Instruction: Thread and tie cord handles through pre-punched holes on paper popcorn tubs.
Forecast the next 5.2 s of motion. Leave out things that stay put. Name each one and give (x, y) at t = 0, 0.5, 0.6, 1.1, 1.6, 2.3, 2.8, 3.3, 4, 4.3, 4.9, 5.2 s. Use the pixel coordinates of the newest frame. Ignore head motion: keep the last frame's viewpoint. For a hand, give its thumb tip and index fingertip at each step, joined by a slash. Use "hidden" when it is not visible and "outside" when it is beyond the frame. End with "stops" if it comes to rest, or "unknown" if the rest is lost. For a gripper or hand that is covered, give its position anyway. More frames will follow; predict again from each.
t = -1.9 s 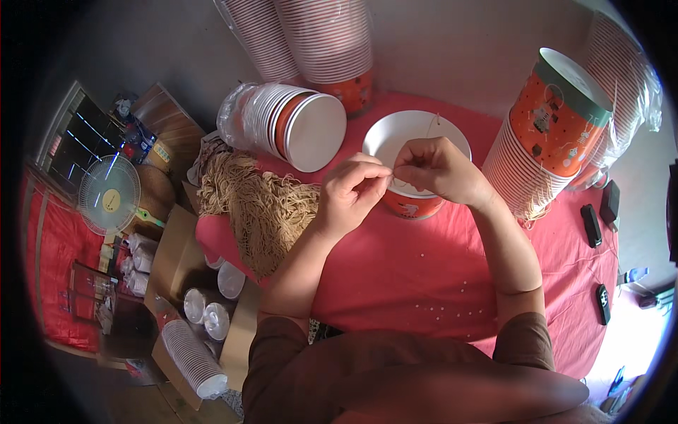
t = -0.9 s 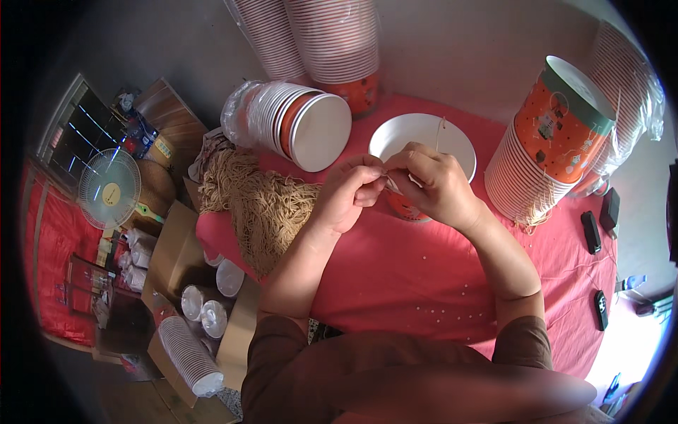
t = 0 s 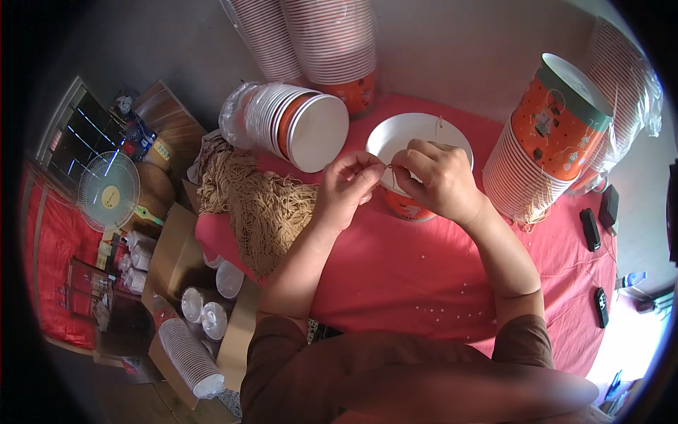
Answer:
orange paper popcorn tub: (418, 162) (415, 162) (415, 162) (415, 163) (416, 163) (418, 166) (415, 166) (415, 164) (426, 174) (432, 172) (584, 60) (582, 76)
tan cord: (389, 167) (393, 165) (394, 165) (393, 171) (388, 172) (419, 149) (421, 152) (423, 153) (425, 156) (434, 162) hidden hidden
left hand: (375, 169)/(380, 167) (374, 163)/(375, 165) (374, 164)/(375, 167) (384, 173)/(383, 167) (376, 176)/(379, 169) (382, 182)/(380, 178) (386, 194)/(384, 189) (381, 191)/(377, 179) (375, 165)/(374, 155) (374, 163)/(379, 153) (387, 167)/(391, 159) (383, 170)/(388, 164)
right hand: (400, 169)/(402, 164) (406, 169)/(408, 162) (408, 168)/(408, 161) (404, 180)/(407, 168) (406, 182)/(403, 169) (453, 121)/(459, 120) (452, 119)/(458, 118) (461, 126)/(461, 121) (475, 217)/(458, 180) (478, 227)/(462, 191) unknown

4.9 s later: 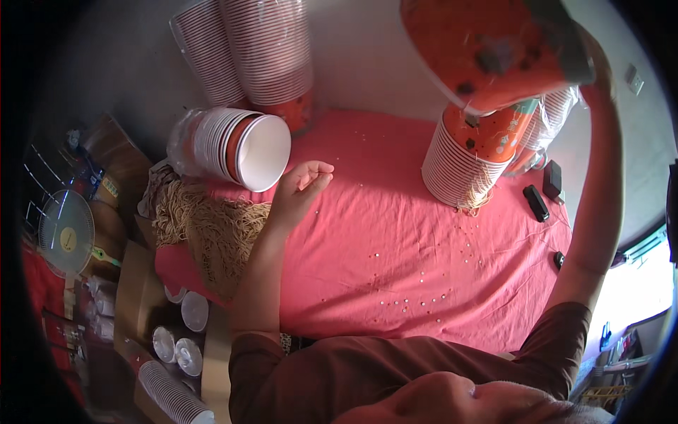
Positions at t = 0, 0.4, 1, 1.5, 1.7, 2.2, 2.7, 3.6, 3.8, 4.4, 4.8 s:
orange paper popcorn tub: (496, 51) (492, 66) (481, 94) (478, 103) stops
orange paper popcorn tub: (262, 152) (262, 152) (262, 152) (262, 152) (262, 152) (253, 160) (254, 161) (303, 156) (323, 143) (322, 161) (296, 158)
orange paper popcorn tub: (233, 147) (233, 147) (233, 147) (233, 147) (233, 147) (233, 147) (224, 154) (280, 160) (284, 154) (290, 165) (256, 159)
left hand: (321, 181)/(324, 174) (318, 185)/(322, 178) (321, 186)/(323, 181) (322, 187)/(324, 182) (305, 178)/(307, 173) (235, 171)/(228, 171) (234, 177)/(230, 177) (264, 171)/(256, 154) (279, 177)/(265, 150) (296, 195)/(304, 147) (263, 187)/(263, 144)
right hand: (569, 34)/(553, 26) (542, 16)/(536, 24) (519, 63)/(520, 80) (516, 73)/(518, 87) (514, 71)/(515, 86) (521, 63)/(520, 50) (356, 197)/(357, 189) (337, 204)/(325, 193) (347, 191)/(341, 186) (341, 203)/(327, 191) (320, 194)/(321, 189)

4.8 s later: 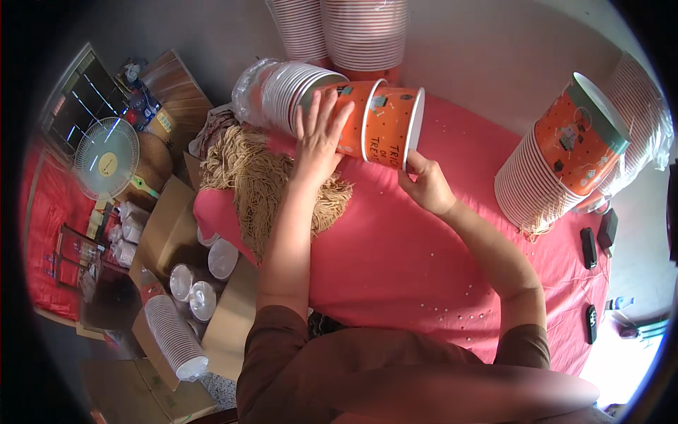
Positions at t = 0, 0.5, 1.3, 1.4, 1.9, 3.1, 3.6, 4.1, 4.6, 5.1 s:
orange paper popcorn tub: (386, 127) (383, 138) (431, 168) (433, 169) (430, 180) (436, 168) (438, 168) (439, 168) (444, 169) (453, 180)
left hand: (339, 147)/(353, 103) (314, 134)/(322, 104) (353, 129)/(350, 109) (368, 135)/(368, 115) (402, 159)/(403, 137) (425, 211)/(431, 203) (434, 214)/(431, 205) (428, 207)/(430, 200) (400, 192)/(414, 181) (334, 172)/(334, 167)
right hand: (400, 173)/(403, 167) (437, 171)/(432, 157) (487, 159)/(480, 152) (488, 158)/(483, 153) (477, 157)/(480, 158) (450, 211)/(453, 202) (448, 213)/(450, 204) (448, 210)/(450, 203) (449, 212)/(447, 202) (439, 222)/(439, 211)

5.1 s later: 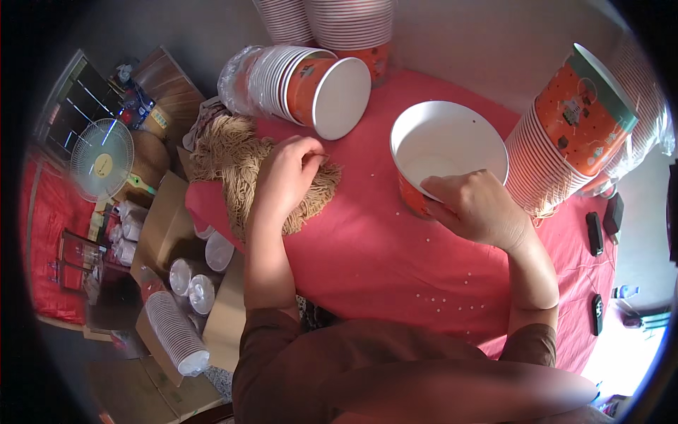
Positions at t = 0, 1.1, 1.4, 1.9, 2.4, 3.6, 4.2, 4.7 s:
tan cord: hidden hidden (412, 206) (406, 190) (412, 182) (443, 161) (488, 197) (442, 188)
left hand: (320, 155)/(320, 150) (321, 160)/(316, 156) (403, 215)/(400, 207) (399, 194)/(396, 189) (402, 185)/(398, 180) (404, 191)/(398, 175) (393, 191)/(398, 188) (393, 196)/(400, 189)
right hand: (434, 205)/(433, 193) (432, 203)/(436, 195) (429, 201)/(437, 194) (433, 181)/(432, 168) (435, 173)/(432, 165) (500, 137)/(496, 131) (656, 187)/(646, 188) (476, 197)/(480, 185)

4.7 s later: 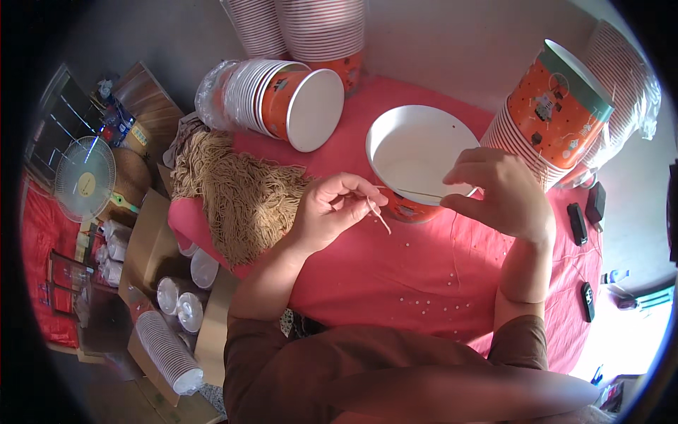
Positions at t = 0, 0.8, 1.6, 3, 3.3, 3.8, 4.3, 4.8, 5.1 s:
tan cord: (415, 193) (407, 194) (417, 184) (408, 199) (399, 201) (392, 205) (400, 202) stops
left hand: (368, 204)/(374, 196) (365, 155)/(371, 158) (389, 177)/(392, 176) (390, 179)/(395, 173) (392, 183)/(394, 174) (388, 181)/(391, 173) (391, 183)/(391, 177) (374, 168)/(378, 165) (374, 168)/(381, 168)
right hand: (450, 199)/(453, 187) (445, 202)/(444, 199) (418, 167)/(414, 158) (407, 177)/(410, 171) (408, 179)/(409, 173) (410, 179)/(405, 175) (407, 181)/(412, 185) (390, 189)/(396, 174) (395, 184)/(393, 168)

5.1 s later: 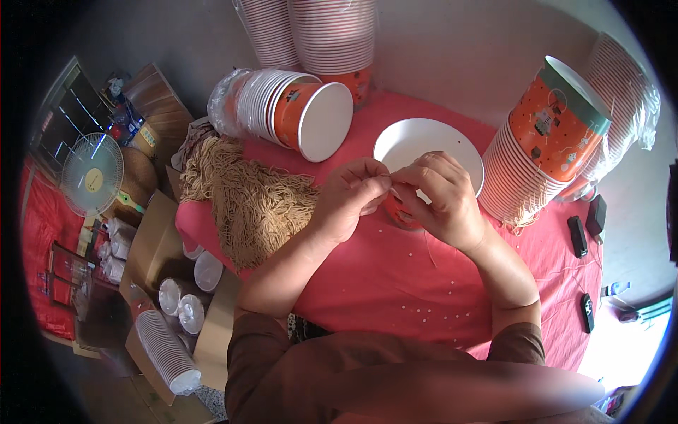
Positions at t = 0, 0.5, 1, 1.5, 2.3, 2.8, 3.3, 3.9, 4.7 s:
tan cord: (404, 212) (403, 191) (398, 177) (399, 176) (405, 181) (406, 179) (432, 168) stops
left hand: (382, 178)/(388, 178) (380, 177)/(390, 176) (381, 175)/(386, 174) (375, 173)/(378, 175) (402, 188)/(399, 175) (384, 186)/(380, 181) (378, 198)/(378, 192) (385, 200)/(385, 195) (382, 199)/(384, 193)
right hand: (401, 194)/(400, 178) (402, 190)/(405, 177) (410, 185)/(415, 177) (418, 182)/(419, 174) (426, 187)/(429, 174) (435, 192)/(430, 169) (484, 145)/(491, 138) stops

